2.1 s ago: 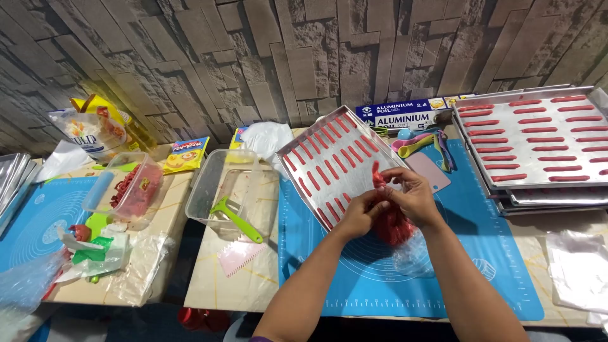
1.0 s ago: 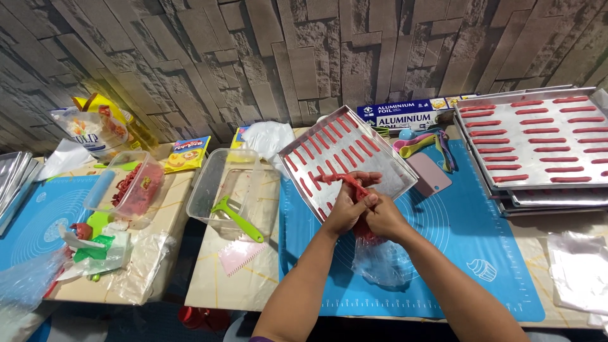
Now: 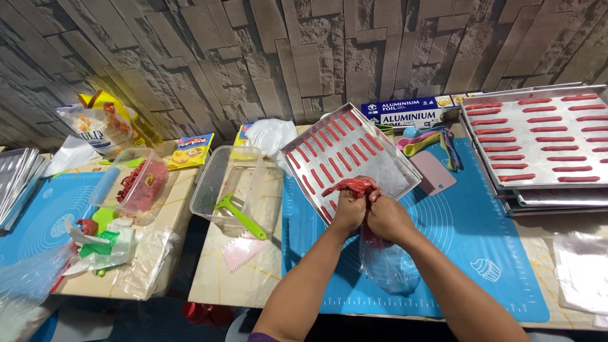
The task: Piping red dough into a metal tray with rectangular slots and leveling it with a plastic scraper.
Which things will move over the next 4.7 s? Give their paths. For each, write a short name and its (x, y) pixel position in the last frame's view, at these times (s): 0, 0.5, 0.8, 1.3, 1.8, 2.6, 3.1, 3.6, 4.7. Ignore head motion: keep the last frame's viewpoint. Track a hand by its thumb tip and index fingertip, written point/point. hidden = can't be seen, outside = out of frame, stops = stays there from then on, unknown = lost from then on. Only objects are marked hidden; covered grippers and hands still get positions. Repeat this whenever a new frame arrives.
piping bag of red dough: (374, 233) (393, 230) (401, 231) (401, 232) (393, 231) (394, 234) (395, 234) (392, 235) (396, 238)
left hand: (376, 195)/(379, 186) (380, 193)/(381, 168) (382, 192)/(383, 178) (374, 182)/(372, 179) (365, 177)/(365, 172) (367, 193)/(370, 191) (374, 189)/(365, 181) (374, 188)/(370, 177) (375, 186)/(368, 175)
right hand: (370, 214)/(374, 220) (384, 218)/(380, 222) (391, 222)/(390, 228) (374, 209)/(381, 210) (376, 195)/(373, 197) (376, 195)/(378, 205) (370, 198)/(370, 184) (371, 200)/(378, 204) (375, 203)/(383, 186)

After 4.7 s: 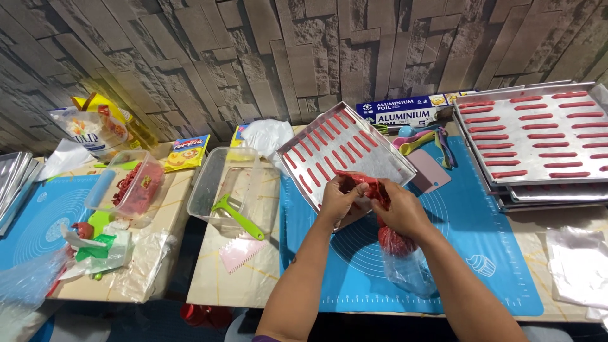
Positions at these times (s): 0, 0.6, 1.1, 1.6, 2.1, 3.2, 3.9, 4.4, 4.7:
left hand: (371, 184)/(364, 174) (376, 190)/(365, 184) (373, 193)/(367, 188) (366, 179)/(363, 172) (375, 186)/(364, 182) (366, 179)/(366, 173) (368, 181)/(360, 178) (376, 186)/(369, 181) (374, 183)/(367, 180)
right hand: (372, 200)/(379, 184) (372, 198)/(377, 198) (370, 199)/(376, 206) (372, 202)/(378, 193) (376, 196)/(374, 191) (368, 193)/(371, 201) (366, 197)/(371, 190) (373, 196)/(373, 204) (373, 194)/(371, 200)

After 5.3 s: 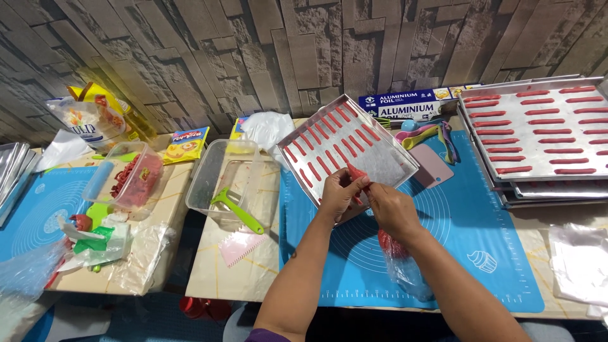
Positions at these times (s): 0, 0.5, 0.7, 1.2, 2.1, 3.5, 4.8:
piping bag of red dough: (390, 237) (393, 237) (395, 236) (397, 235) (413, 217) (399, 232) (393, 233)
metal tray with red dough strips: (347, 157) (347, 157) (347, 157) (347, 157) (344, 160) (340, 144) (338, 150)
left hand: (372, 175)/(362, 177) (375, 180)/(369, 177) (374, 180)/(370, 175) (362, 176)/(370, 164) (301, 163)/(283, 165) (293, 158)/(301, 151) (290, 159)/(299, 150)
right hand: (367, 191)/(369, 193) (372, 190)/(371, 201) (372, 188)/(372, 204) (370, 187)/(366, 191) (420, 158)/(412, 166) (373, 183)/(384, 178) (372, 186)/(378, 187)

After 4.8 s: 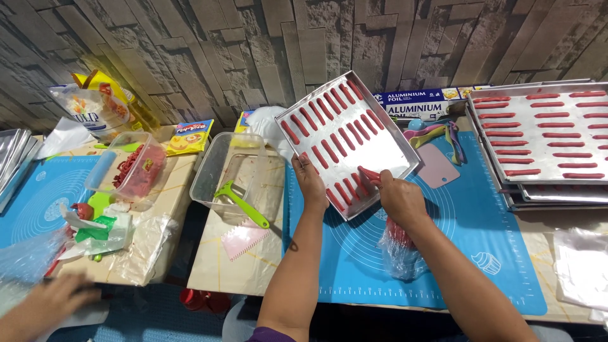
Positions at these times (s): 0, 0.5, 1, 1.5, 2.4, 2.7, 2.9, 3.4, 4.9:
piping bag of red dough: (398, 231) (398, 231) (398, 231) (398, 231) (399, 233) (406, 234) (407, 231) (412, 228) (407, 231)
metal tray with red dough strips: (347, 145) (344, 146) (340, 145) (333, 144) (336, 132) (335, 132) (337, 132) (334, 132) (350, 137)
left hand: (298, 153)/(307, 144) (295, 155)/(303, 148) (292, 158)/(299, 150) (286, 155)/(293, 148) (292, 149)/(300, 139) (292, 152)/(299, 140) (293, 153)/(300, 141) (292, 151)/(297, 140) (299, 153)/(307, 145)
right hand: (378, 183)/(383, 185) (379, 182)/(384, 190) (382, 183)/(383, 192) (382, 183)/(383, 195) (377, 191)/(380, 193) (380, 183)/(389, 191) (380, 182)/(393, 176) (372, 199)/(385, 174) (392, 172)/(394, 170)

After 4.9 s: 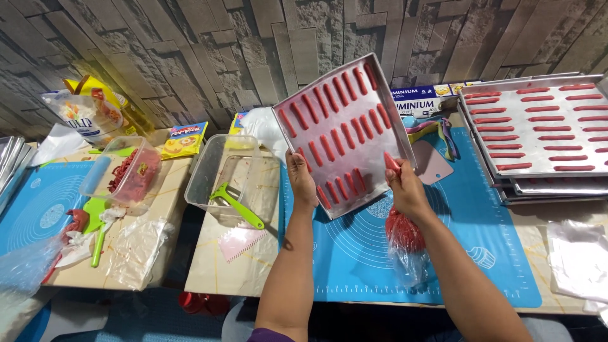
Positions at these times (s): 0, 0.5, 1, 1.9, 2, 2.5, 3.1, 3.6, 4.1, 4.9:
metal tray with red dough strips: (344, 136) (345, 140) (345, 141) (339, 139) (338, 139) (334, 137) (330, 136) (331, 132) (330, 132) (345, 134)
right hand: (387, 170)/(389, 168) (376, 173)/(385, 177) (375, 177)/(383, 181) (377, 179)/(382, 185) (375, 178)/(381, 185) (378, 181)/(380, 186) (380, 183)/(381, 191) (380, 183)/(383, 193) (381, 175)/(382, 182) (382, 170)/(388, 171)

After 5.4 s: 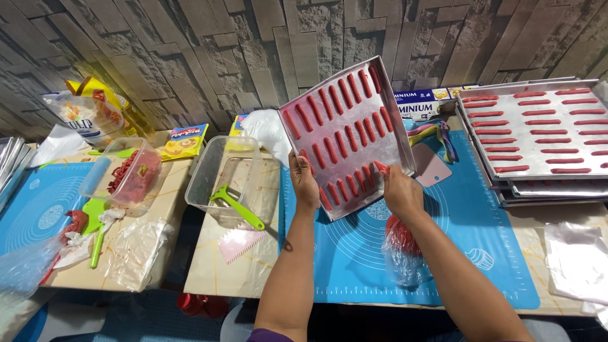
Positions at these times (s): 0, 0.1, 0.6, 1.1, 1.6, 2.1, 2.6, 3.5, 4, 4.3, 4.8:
metal tray with red dough strips: (347, 138) (348, 137) (346, 137) (343, 137) (340, 137) stops
right hand: (382, 171)/(389, 177) (381, 171)/(389, 178) (381, 171)/(389, 183) (382, 174)/(389, 185) (383, 178)/(389, 188) (385, 182)/(389, 193) (386, 182)/(389, 194) (405, 173)/(391, 176) (403, 182)/(398, 163) (404, 176)/(398, 168) (408, 161)/(395, 166)

